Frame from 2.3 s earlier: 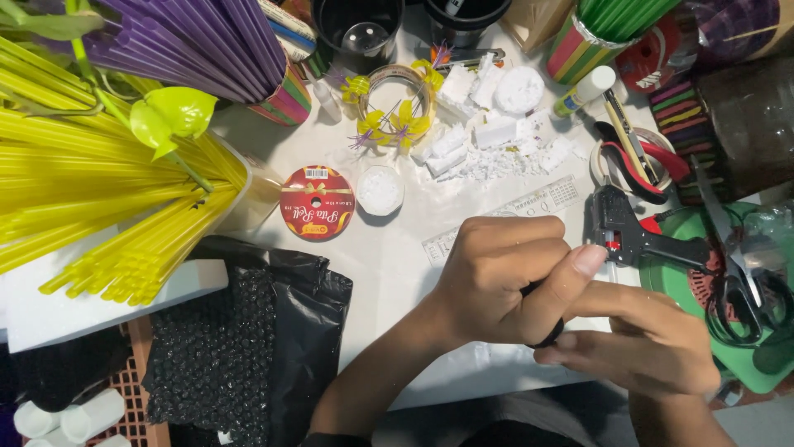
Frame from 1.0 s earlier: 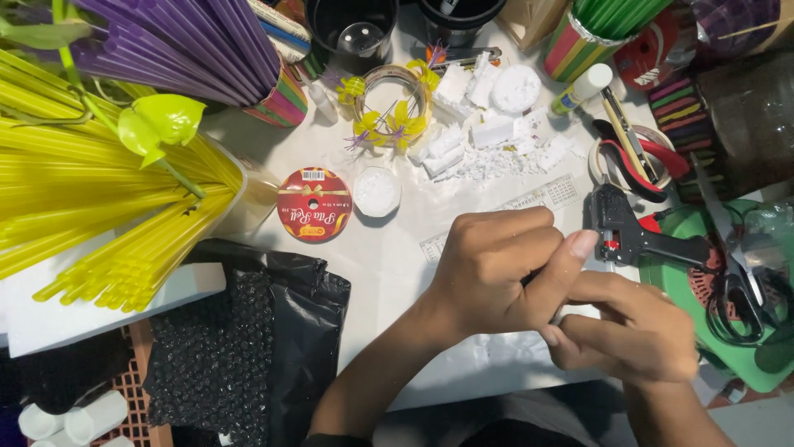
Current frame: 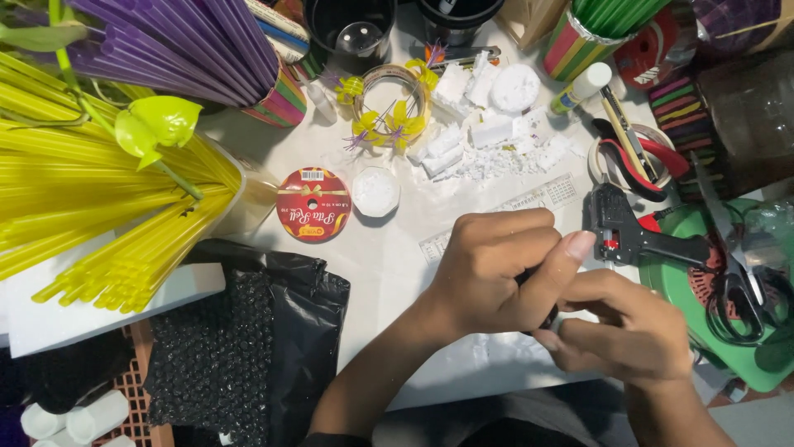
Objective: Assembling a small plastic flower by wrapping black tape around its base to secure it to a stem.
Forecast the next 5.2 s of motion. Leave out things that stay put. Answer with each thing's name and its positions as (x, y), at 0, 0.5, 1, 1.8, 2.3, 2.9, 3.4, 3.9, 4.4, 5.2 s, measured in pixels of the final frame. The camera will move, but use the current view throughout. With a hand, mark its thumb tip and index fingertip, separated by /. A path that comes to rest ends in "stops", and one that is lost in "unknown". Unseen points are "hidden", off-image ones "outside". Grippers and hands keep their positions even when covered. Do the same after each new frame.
black tape roll: (533, 296) (531, 295) (532, 296) (523, 285) (519, 275) (515, 264) (532, 279) (533, 287) (534, 289) hidden
left hand: (576, 237)/(532, 282) (573, 240)/(523, 285) (574, 239)/(522, 284) (549, 228)/(508, 274) (552, 258)/(505, 287) (569, 335)/(529, 296) (542, 331)/(519, 292) (537, 311)/(517, 283) (555, 307)/(508, 288) (558, 303)/(513, 284)
right hand: (551, 325)/(553, 305) (532, 327)/(560, 325) (539, 320)/(555, 314) (538, 317)/(574, 303) (545, 295)/(558, 284) (556, 297)/(556, 287) (555, 295)/(554, 296) (555, 289)/(552, 296) (537, 302)/(550, 291) (542, 288)/(551, 301)

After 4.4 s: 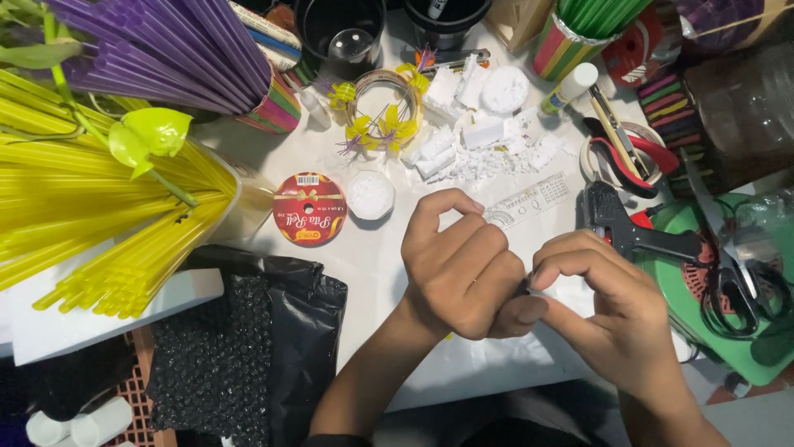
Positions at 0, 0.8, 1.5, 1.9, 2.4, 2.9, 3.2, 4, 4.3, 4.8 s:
black tape roll: (522, 287) hidden hidden hidden hidden (498, 290) (500, 287) (481, 248) (509, 273) (515, 381)
left hand: (537, 304)/(496, 287) (540, 300)/(501, 283) (550, 302)/(504, 281) (558, 295)/(502, 276) (534, 281)/(491, 274) (489, 234)/(490, 267) (507, 215)/(502, 261) (459, 147)/(490, 225) (516, 181)/(521, 252) (498, 412)/(501, 358)
right hand: (528, 300)/(541, 289) (532, 287)/(542, 299) (552, 304)/(535, 295) (533, 286)/(532, 294) (537, 287)/(525, 301) (527, 302)/(551, 271) (535, 300)/(525, 290) (531, 320)/(532, 328) (566, 353)/(561, 355) (574, 418)/(569, 405)

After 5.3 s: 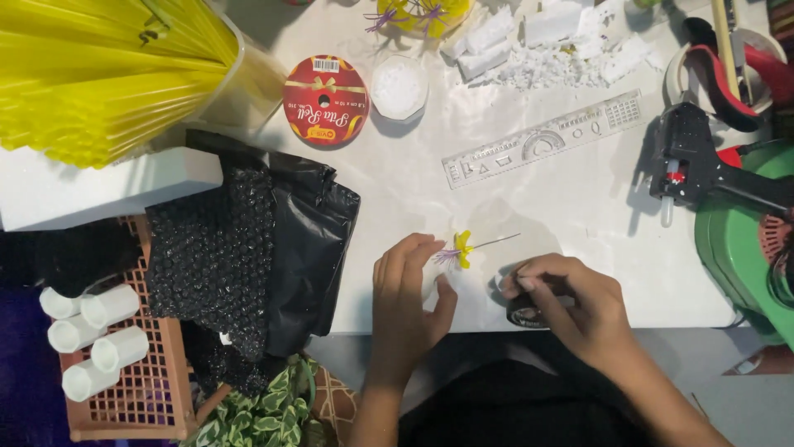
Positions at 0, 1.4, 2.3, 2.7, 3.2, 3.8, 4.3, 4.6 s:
black tape roll: (531, 310) (534, 279) (521, 277) (522, 278) (523, 278) (544, 295) hidden hidden
yellow plastic flower with wire stem: (463, 250) (489, 237) (490, 238) (491, 238) (493, 239) (509, 250) (507, 268) (511, 285)
left hand: (445, 277)/(441, 245) (473, 253)/(482, 250) (476, 253)/(482, 250) (482, 253)/(483, 250) (478, 254)/(487, 248) (488, 258)/(496, 255) (490, 280)/(480, 258) (493, 298)/(481, 281)
right hand: (528, 287)/(523, 278) (517, 241)/(508, 238) (509, 243)/(507, 243) (507, 242)/(506, 240) (505, 248)/(503, 239) (517, 262)/(515, 250) (523, 282)/(516, 269) (531, 305)/(520, 282)

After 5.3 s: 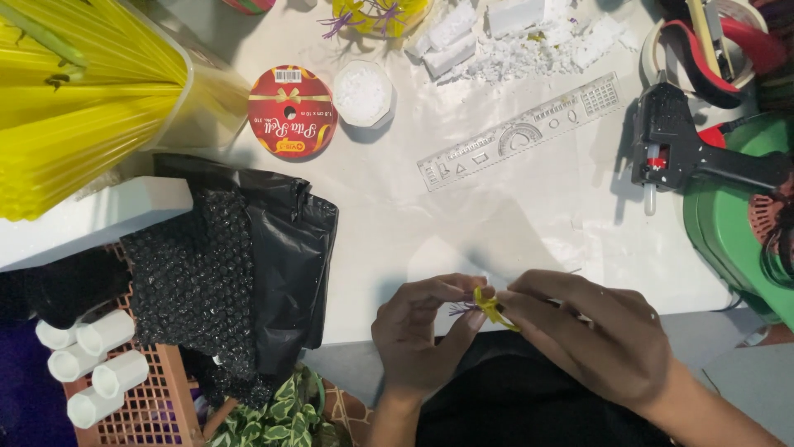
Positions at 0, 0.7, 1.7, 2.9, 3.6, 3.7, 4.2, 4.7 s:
black tape roll: hidden (546, 301) (547, 299) hidden hidden (555, 306) (563, 305) (560, 297)
yellow plastic flower with wire stem: (490, 308) (500, 336) (508, 344) (513, 338) (507, 328) stops
left hand: (480, 310)/(462, 295) (487, 334)/(463, 329) (499, 343)/(463, 348) (501, 346)/(478, 352) (490, 334)/(481, 357) (489, 330)/(483, 354) (489, 327)/(476, 345) (490, 329)/(485, 351)
right hand: (513, 313)/(509, 294) (534, 355)/(532, 319) (542, 354)/(528, 322) (537, 336)/(518, 306) (528, 326)/(517, 287) (525, 322)/(517, 287) (519, 308)/(525, 293) (529, 310)/(531, 293)

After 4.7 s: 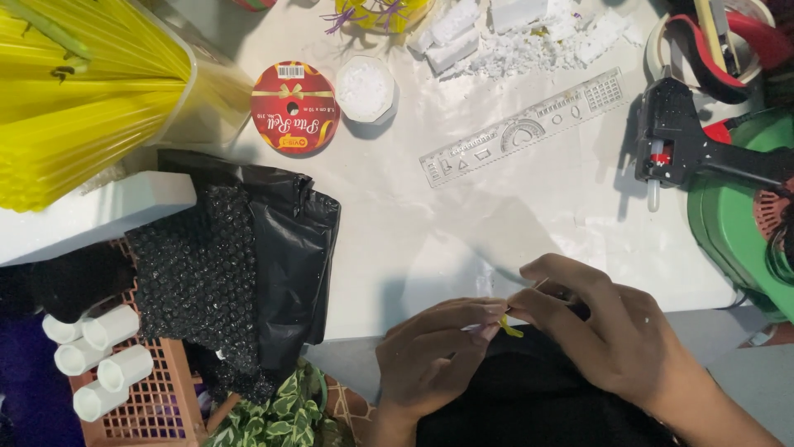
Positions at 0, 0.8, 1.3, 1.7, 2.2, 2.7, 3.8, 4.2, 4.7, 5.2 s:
black tape roll: (561, 296) (573, 298) (590, 298) (576, 279) (539, 262) (565, 284) (613, 340) (596, 329) (584, 310) (551, 305)
yellow plastic flower with wire stem: (509, 325) (510, 305) (503, 322) (504, 320) (508, 332) (527, 372) (531, 421) (527, 411) (528, 379) (525, 345)
left hand: (490, 326)/(485, 348) (496, 311)/(504, 307) (501, 321)/(496, 318) (493, 326)/(493, 317) (504, 322)/(502, 334) (520, 366)/(521, 368) (521, 395)/(523, 390) (506, 393)/(512, 374) (487, 361)/(488, 318) (515, 346)/(508, 348)
right hand: (530, 308)/(532, 291) (535, 310)/(525, 286) (536, 315)/(542, 279) (539, 308)/(519, 280) (531, 324)/(518, 305) (553, 352)/(541, 332) (587, 395)/(569, 399) (582, 399)/(564, 387) (548, 370)/(549, 372) (538, 342)/(548, 335)

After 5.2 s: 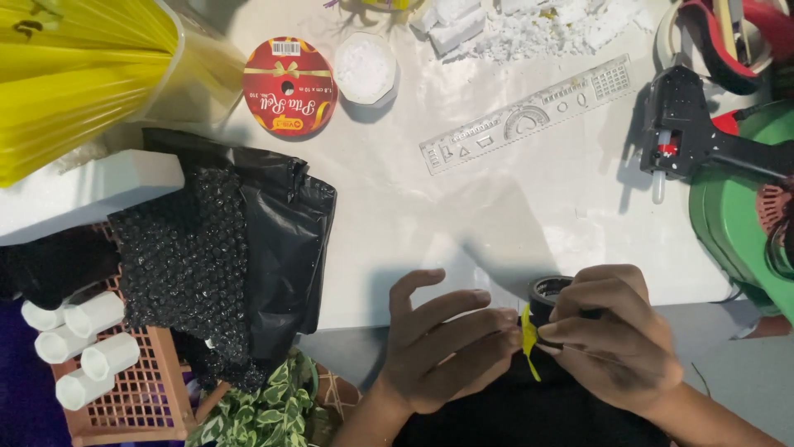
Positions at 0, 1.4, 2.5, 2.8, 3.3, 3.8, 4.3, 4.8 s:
black tape roll: (555, 298) (593, 306) (617, 280) (620, 305) (612, 294) (548, 264) (529, 274) (547, 291)
yellow plastic flower with wire stem: (528, 338) (510, 298) (526, 284) (525, 304) (522, 295) (514, 275) (526, 304) (480, 266)
left hand: (518, 339)/(512, 341) (511, 345)/(511, 355) (532, 329)/(523, 326) (499, 323)/(517, 336) (516, 311)/(514, 301) (506, 294)/(506, 281) (498, 304)/(510, 295) (467, 280)/(474, 269)
right hand: (541, 335)/(551, 328) (541, 322)/(548, 316) (563, 340)/(556, 307) (567, 350)/(557, 334) (558, 327)/(551, 325) (540, 288)/(593, 274) (503, 324)/(485, 268) (495, 312)/(511, 269)

